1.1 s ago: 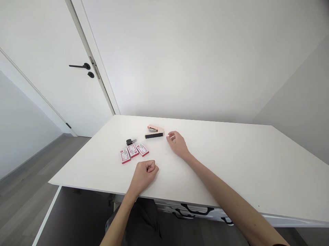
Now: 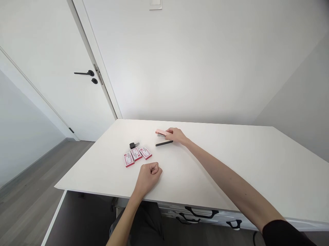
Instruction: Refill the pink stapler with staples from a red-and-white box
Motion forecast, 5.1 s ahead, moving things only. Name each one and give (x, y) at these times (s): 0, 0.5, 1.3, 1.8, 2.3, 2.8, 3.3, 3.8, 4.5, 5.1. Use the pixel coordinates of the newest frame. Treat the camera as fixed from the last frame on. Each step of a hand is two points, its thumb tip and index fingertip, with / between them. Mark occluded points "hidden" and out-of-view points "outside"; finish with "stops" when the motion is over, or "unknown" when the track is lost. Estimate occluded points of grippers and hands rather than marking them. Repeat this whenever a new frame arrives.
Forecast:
pink and cream stapler: (165, 137) (198, 149) (195, 147) (189, 149) (190, 150) (192, 152) (192, 147) (188, 146) stops
red-and-white staple box: (145, 152) (145, 152) (145, 152) (145, 152) (145, 152) (145, 152) (145, 152) (145, 152) (152, 155) (157, 158)
left hand: (158, 171)/(150, 173) (158, 169)/(150, 171) (184, 156)/(180, 154) (184, 152)/(180, 156) (186, 155)/(178, 159) (189, 159)/(186, 155) (180, 152)/(177, 149) (176, 149)/(173, 140) (159, 154)/(151, 142) (163, 162)/(157, 149)
right hand: (167, 139)/(165, 135) (194, 142)/(194, 140) (196, 144)/(196, 139) (188, 153)/(187, 147) (188, 153)/(188, 150) (194, 147)/(190, 144) (203, 142)/(200, 141) (199, 147)/(199, 142) (199, 146)/(199, 142) (210, 135)/(208, 136)

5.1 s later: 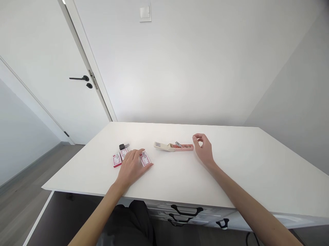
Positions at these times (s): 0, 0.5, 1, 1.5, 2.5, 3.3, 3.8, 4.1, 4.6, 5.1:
red-and-white staple box: (145, 159) (166, 160) (172, 161) (172, 159) (167, 149) (165, 151) (165, 154) stops
left hand: (150, 163)/(145, 151) (173, 168)/(164, 152) (168, 156)/(168, 150) (168, 158)/(166, 153) (163, 151)/(157, 146) (160, 151)/(156, 144) stops
right hand: (194, 137)/(193, 138) (174, 159)/(173, 166) (173, 161)/(171, 166) (174, 158)/(170, 162) (175, 154)/(171, 149) (176, 159)/(171, 157) (175, 160)/(170, 160) (173, 162)/(172, 163) (171, 166)/(169, 162) (171, 165)/(171, 167)

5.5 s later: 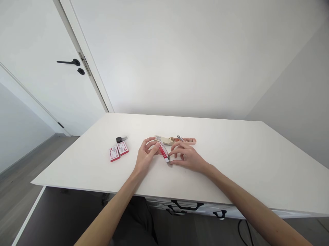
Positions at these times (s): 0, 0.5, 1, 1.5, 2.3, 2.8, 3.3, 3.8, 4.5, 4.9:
red-and-white staple box: (163, 150) (164, 151) (163, 150) (160, 147) (171, 146) (174, 149) (139, 141) (135, 144) (133, 144) (132, 144)
small metal staple strip: hidden (171, 159) (170, 160) (173, 165) (173, 165) (173, 165) (173, 165) (173, 165) (173, 163) (179, 145)
left hand: (159, 143)/(156, 139) (160, 144)/(156, 140) (159, 143)/(155, 139) (152, 140)/(151, 137) (164, 147)/(166, 140) (170, 153)/(171, 146) (140, 147)/(135, 141) (141, 149)/(136, 142) (144, 150)/(146, 142) (157, 149)/(161, 137)
right hand: (171, 164)/(168, 157) (170, 164)/(170, 159) (172, 165)/(172, 162) (172, 164)/(172, 160) (180, 145)/(183, 146) (181, 144)/(182, 146) (178, 151)/(178, 152) (175, 160)/(176, 158) (172, 167)/(173, 164) (181, 144)/(178, 142)

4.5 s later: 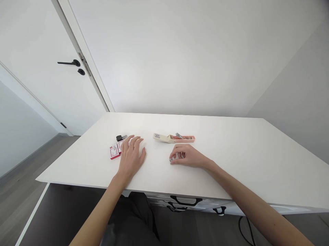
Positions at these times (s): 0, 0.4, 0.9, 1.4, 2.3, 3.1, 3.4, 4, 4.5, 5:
pink and cream stapler: (174, 139) (174, 139) (172, 138) (172, 138) (173, 138) (173, 138) (174, 138) (177, 143) stops
small metal staple strip: (171, 160) (177, 142) (188, 131) (195, 128) (192, 131) (193, 132) (185, 134) (185, 137) (182, 140) (181, 140)
left hand: (143, 148)/(145, 140) (155, 147)/(160, 134) (156, 149)/(160, 140) (156, 149)/(160, 140) (157, 149)/(160, 141) (157, 149)/(161, 140) (157, 149)/(161, 141) (157, 152)/(165, 146) stops
right hand: (170, 164)/(171, 161) (178, 141)/(176, 139) (190, 130)/(186, 131) (197, 127)/(195, 129) (193, 128)/(190, 128) (194, 129)/(194, 135) (184, 135)/(185, 132) (184, 137)/(185, 137) (181, 141)/(185, 141) (182, 141)/(185, 142)

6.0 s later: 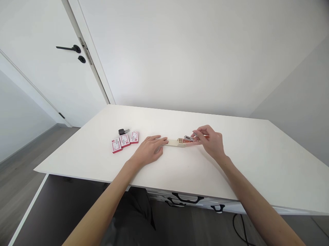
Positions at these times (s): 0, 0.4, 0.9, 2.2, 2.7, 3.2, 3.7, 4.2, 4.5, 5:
small metal staple strip: (194, 134) (199, 131) (200, 158) (190, 142) (189, 142) stops
right hand: (195, 131)/(197, 134) (199, 128)/(193, 131) (199, 149)/(193, 155) (190, 141)/(191, 143) (193, 142)/(192, 143) (193, 140)/(192, 142) (192, 140)/(190, 141) (194, 142)/(192, 144) (196, 141)/(192, 143) (194, 142)/(190, 145)

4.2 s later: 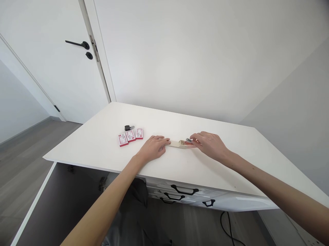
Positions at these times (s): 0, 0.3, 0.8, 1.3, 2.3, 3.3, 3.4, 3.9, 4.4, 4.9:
right hand: (194, 139)/(192, 141) (195, 139)/(192, 141) (194, 140)/(190, 143) (194, 139)/(190, 142) (196, 140)/(190, 142) (195, 141)/(189, 142) (196, 140)/(190, 142) (202, 142)/(198, 144) (197, 140)/(188, 142) (199, 139)/(191, 140)

